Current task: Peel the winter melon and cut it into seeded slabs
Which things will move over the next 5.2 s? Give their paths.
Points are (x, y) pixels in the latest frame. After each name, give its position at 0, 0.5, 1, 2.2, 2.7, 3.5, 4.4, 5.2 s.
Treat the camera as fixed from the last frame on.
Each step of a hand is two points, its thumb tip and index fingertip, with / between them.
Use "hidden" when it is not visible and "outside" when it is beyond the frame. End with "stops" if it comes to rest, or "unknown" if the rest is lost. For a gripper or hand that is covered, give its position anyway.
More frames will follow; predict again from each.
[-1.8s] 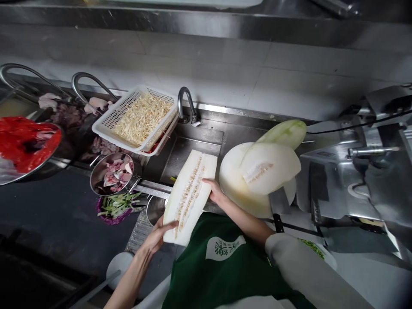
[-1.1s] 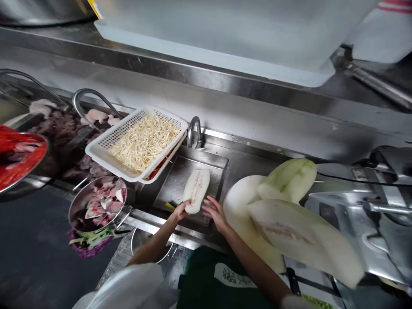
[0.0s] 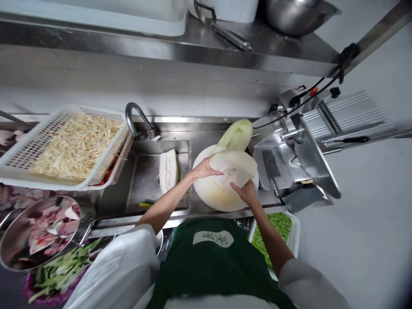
large peeled winter melon section: (233, 169) (229, 175) (245, 176) (228, 175) (228, 175) (228, 175) (228, 175) (240, 170)
black-handled cleaver: (248, 202) (248, 202) (246, 185) (291, 195) (272, 188) (234, 190) (224, 192) hidden
left hand: (223, 175)/(223, 159) (226, 185)/(214, 166) (241, 187)/(241, 180) outside/(318, 119) (306, 101)/(268, 126) (232, 146)/(224, 157) (222, 158)/(213, 165) (252, 185)/(261, 170)
right hand: (229, 183)/(236, 174) (230, 181)/(230, 171) (252, 212)/(252, 200) (264, 225)/(259, 227) (265, 225)/(265, 235) (241, 218)/(240, 222) (229, 206)/(228, 207) unknown

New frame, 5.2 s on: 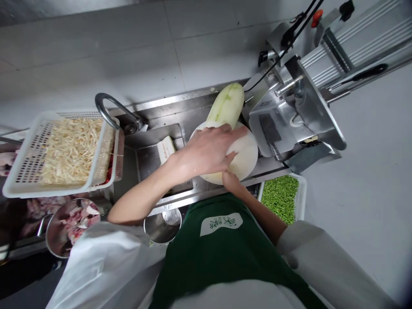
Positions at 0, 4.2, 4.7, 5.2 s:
seeded winter melon slab: (166, 150) (166, 150) (166, 150) (150, 165)
large peeled winter melon section: (222, 142) (165, 160) (151, 189) (174, 159)
left hand: (238, 154)/(245, 136) (179, 162)/(172, 150) (148, 175)/(149, 174) (161, 171)/(158, 170)

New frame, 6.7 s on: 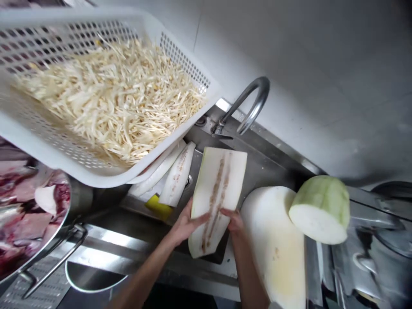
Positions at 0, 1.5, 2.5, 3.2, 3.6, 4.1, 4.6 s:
large peeled winter melon section: (218, 200) hidden outside hidden hidden hidden hidden
black-handled cleaver: hidden (334, 288) hidden hidden hidden outside outside

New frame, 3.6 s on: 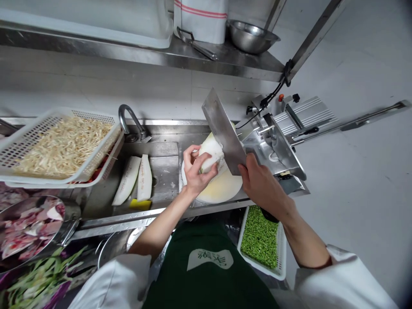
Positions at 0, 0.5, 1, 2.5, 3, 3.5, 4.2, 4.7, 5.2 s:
large peeled winter melon section: (211, 154) (214, 159) (208, 166) (226, 157) (244, 166) (234, 162) (229, 157) (237, 155) (237, 164)
black-handled cleaver: (223, 131) (225, 149) (231, 165) (237, 174) hidden hidden (220, 182) (212, 177) (206, 173)
left hand: (214, 162)/(211, 158) (218, 166)/(215, 161) (249, 143)/(237, 147) (234, 164)/(235, 151) (237, 180)/(240, 175) (240, 172)/(256, 156) (231, 165)/(251, 152) (233, 170)/(254, 155) (225, 171)/(244, 154)
right hand: (241, 167)/(241, 170) (240, 182)/(239, 181) (244, 185)/(237, 179) (244, 185)/(243, 179) unknown

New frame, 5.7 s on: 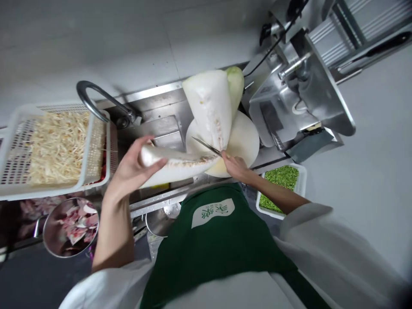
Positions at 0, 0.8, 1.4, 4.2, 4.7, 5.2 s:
green winter melon half: (235, 88) (235, 88) (235, 88) (215, 126) (212, 149) (213, 131)
black-handled cleaver: (206, 146) (227, 162) (232, 151) (248, 151) (234, 148) (239, 142)
seeded winter melon wedge: (175, 166) (156, 180) (180, 162) stops
left hand: (167, 161)/(156, 142) (153, 190)/(146, 190) (178, 113)/(178, 114) (228, 159)/(188, 146) (215, 175)/(191, 158) (221, 157)/(192, 149)
right hand: (230, 162)/(224, 153) (242, 182)/(239, 178) (245, 171)/(242, 166) (232, 122)/(205, 118) (239, 156)/(236, 148) (251, 160)/(245, 153)

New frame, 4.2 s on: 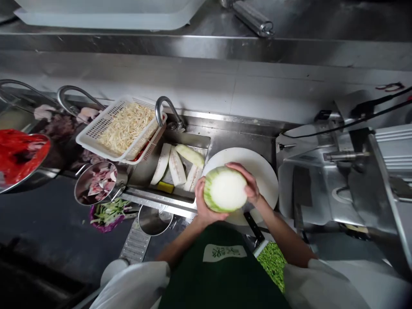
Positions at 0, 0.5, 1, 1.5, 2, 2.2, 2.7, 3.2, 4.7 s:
green winter melon half: (225, 189) (221, 192) (230, 177) stops
black-handled cleaver: (250, 220) (246, 196) (254, 192) (300, 178) (252, 177) (251, 173) (249, 171) (244, 175) (235, 176)
left hand: (231, 209)/(204, 176) (213, 213)/(202, 183) (228, 199)/(208, 175) (177, 158)/(182, 155) (263, 101)/(248, 122) (259, 110)/(246, 124) (254, 118)/(242, 131) (243, 131)/(235, 143) (221, 153)/(220, 154)
right hand: (247, 185)/(228, 164) (247, 207)/(248, 197) (259, 218)/(255, 206) (313, 230)/(317, 235) (281, 205)/(284, 210) (279, 204)/(284, 210) (276, 206)/(281, 215) (267, 203)/(271, 207) (239, 201)/(236, 200)

